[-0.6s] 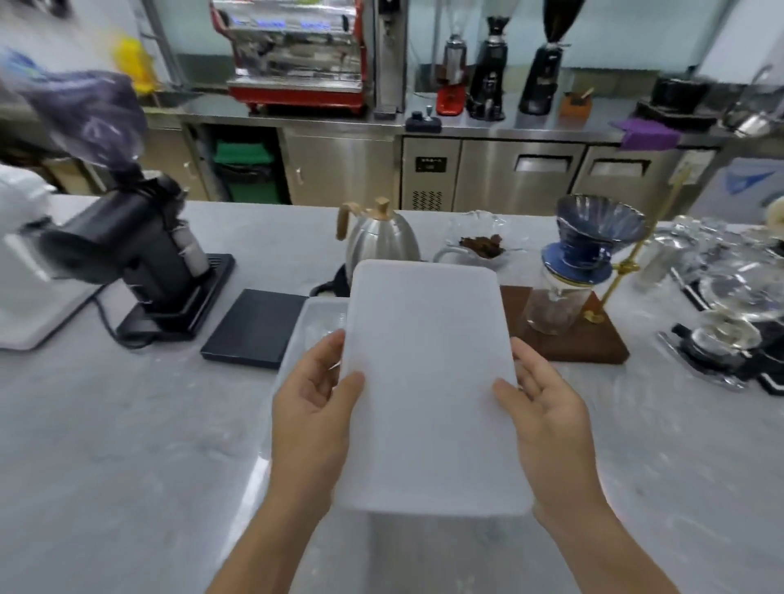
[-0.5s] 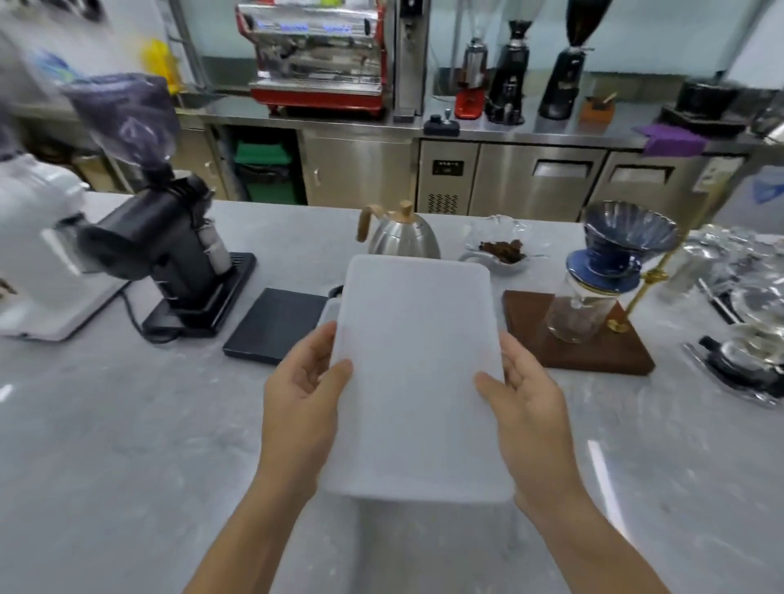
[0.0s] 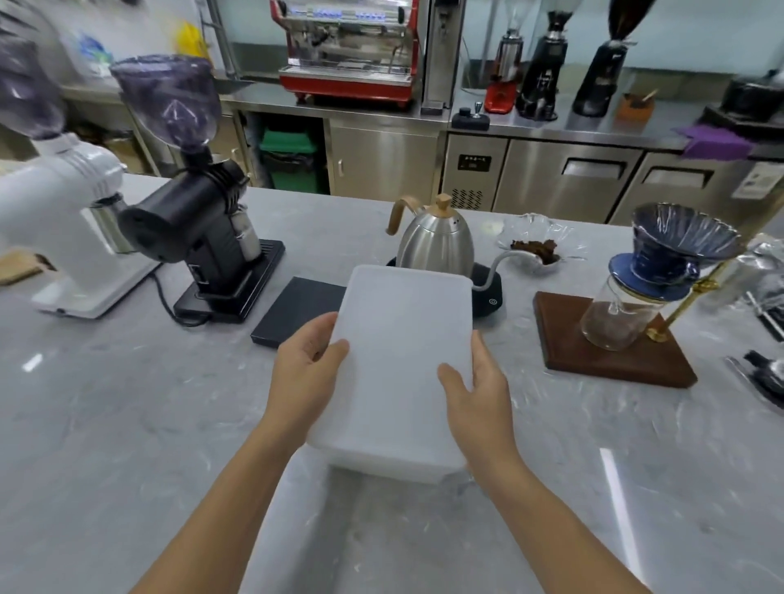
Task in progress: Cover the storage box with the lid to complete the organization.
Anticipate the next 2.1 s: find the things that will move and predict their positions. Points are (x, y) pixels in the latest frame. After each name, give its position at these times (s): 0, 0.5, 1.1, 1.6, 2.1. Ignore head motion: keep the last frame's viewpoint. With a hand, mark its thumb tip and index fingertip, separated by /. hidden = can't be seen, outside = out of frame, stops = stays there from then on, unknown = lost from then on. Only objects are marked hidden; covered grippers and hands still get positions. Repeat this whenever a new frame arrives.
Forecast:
white rectangular plastic lid: (398, 360) (396, 366) (407, 385) stops
left hand: (342, 345)/(355, 317) (342, 355)/(349, 329) (347, 369)/(350, 343) (405, 364)/(390, 317) (415, 341)/(395, 307)
right hand: (445, 368)/(451, 324) (447, 377)/(458, 328) (459, 395)/(465, 356) (433, 363)/(455, 319) (426, 339)/(443, 318)

